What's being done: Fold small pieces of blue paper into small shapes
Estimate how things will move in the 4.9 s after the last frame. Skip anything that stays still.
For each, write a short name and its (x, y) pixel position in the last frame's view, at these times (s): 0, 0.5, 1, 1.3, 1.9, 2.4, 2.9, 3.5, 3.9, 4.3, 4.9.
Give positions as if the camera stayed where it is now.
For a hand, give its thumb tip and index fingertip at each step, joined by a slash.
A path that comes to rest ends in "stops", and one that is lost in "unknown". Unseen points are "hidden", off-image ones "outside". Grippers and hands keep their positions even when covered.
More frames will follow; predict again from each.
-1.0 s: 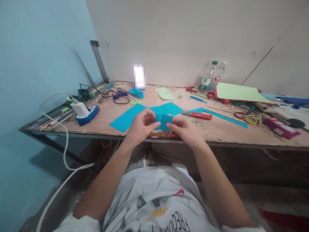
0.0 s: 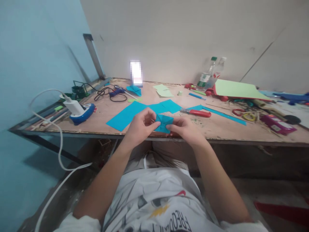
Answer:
left hand: (162, 123)/(155, 121) (161, 122)/(161, 122) (163, 123)/(159, 123) (163, 123)/(154, 120) (162, 122)/(161, 115) (164, 123)/(161, 115) (162, 122)/(156, 111) (165, 123)/(156, 128) (166, 124)/(158, 130) (163, 122)/(155, 129) (166, 122)/(160, 126)

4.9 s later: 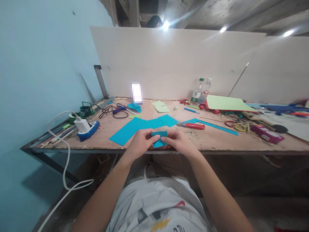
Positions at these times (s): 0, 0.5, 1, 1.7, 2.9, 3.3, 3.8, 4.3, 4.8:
left hand: (162, 135)/(158, 139) (163, 138)/(160, 141) (163, 135)/(156, 140) (159, 136)/(154, 142) (158, 132)/(155, 138) (162, 136)/(158, 136) (161, 135)/(156, 133) (156, 129)/(157, 132) (160, 135)/(159, 132)
right hand: (159, 138)/(164, 143) (161, 136)/(162, 139) (161, 137)/(165, 142) (163, 138)/(166, 143) (163, 135)/(167, 141) (163, 134)/(167, 140) (163, 137)/(164, 140) (166, 137)/(159, 132) (160, 137)/(157, 137)

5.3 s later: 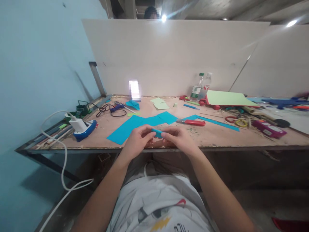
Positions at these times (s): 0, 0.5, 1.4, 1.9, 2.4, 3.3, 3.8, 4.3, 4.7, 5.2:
small folded blue paper: (158, 133) (159, 131) (158, 132) (158, 134) (159, 136) (158, 135) (158, 135) (158, 136) (157, 140) (156, 139)
left hand: (157, 133)/(156, 133) (159, 130)/(155, 131) (157, 132)/(155, 132) (157, 133)/(155, 134) (159, 133)/(157, 138) (157, 126)/(154, 136) (156, 129)/(153, 137) (157, 131)/(155, 137) (162, 137)/(161, 136) (161, 133)/(158, 137)
right hand: (160, 134)/(158, 134) (165, 133)/(161, 130) (162, 132)/(158, 132) (162, 132)/(161, 136) (161, 135)/(161, 138) (165, 133)/(161, 134) (162, 134)/(164, 140) (160, 138)/(160, 139) (159, 138)/(160, 140) (158, 141)/(158, 143)

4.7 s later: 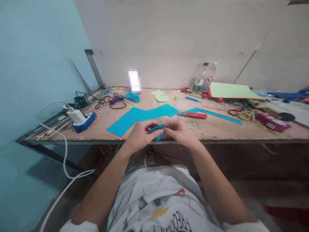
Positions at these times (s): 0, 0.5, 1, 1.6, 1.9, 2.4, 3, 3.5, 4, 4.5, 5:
small folded blue paper: (158, 132) (156, 131) (157, 131) (156, 131) (158, 127) (160, 127) (161, 129) (160, 129) (160, 131) (158, 130) (160, 124)
left hand: (163, 130)/(161, 128) (162, 126)/(159, 129) (162, 131)/(161, 131) (161, 130)/(160, 130) (160, 128)/(156, 128) (159, 128)/(157, 124) (158, 126)/(156, 126) (161, 126)/(158, 128) (161, 127)/(159, 130) (161, 128)/(158, 130) (160, 124)/(157, 128)
right hand: (160, 130)/(160, 132) (159, 133)/(158, 136) (160, 132)/(159, 134) (159, 133)/(160, 136) (161, 128)/(161, 128) (162, 128)/(162, 127) (169, 125)/(164, 126) (161, 127)/(161, 131) (159, 129)/(159, 133) (159, 130)/(158, 132) (162, 124)/(161, 129)

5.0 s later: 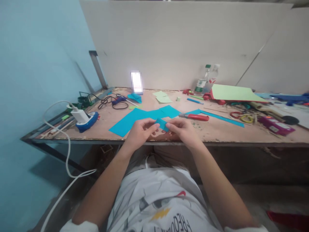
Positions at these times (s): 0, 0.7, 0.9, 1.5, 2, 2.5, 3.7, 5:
right hand: (164, 125)/(163, 130) (159, 135)/(155, 126) (163, 132)/(158, 125) (163, 127)/(167, 132) (164, 129)/(166, 131) (167, 127)/(165, 124) (162, 129)/(160, 132) (163, 129)/(163, 135)

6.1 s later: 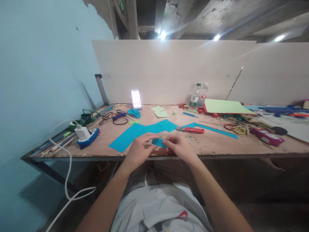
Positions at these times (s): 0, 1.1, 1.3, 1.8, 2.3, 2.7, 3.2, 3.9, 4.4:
small folded blue paper: (159, 143) (156, 152) (155, 149) (159, 148) (159, 146) (158, 144) (159, 142) stops
left hand: (157, 145)/(160, 137) (159, 146)/(160, 145) (156, 142)/(156, 141) (157, 143)/(157, 143) (157, 143)/(157, 141) (156, 142)/(156, 136) (154, 140)/(152, 138) (155, 140)/(156, 141) (155, 140)/(156, 141)
right hand: (160, 141)/(164, 147) (159, 143)/(158, 147) (159, 147)/(156, 147) (159, 146)/(163, 151) (158, 150)/(158, 148) (159, 151)/(158, 148) (160, 142)/(169, 148) stops

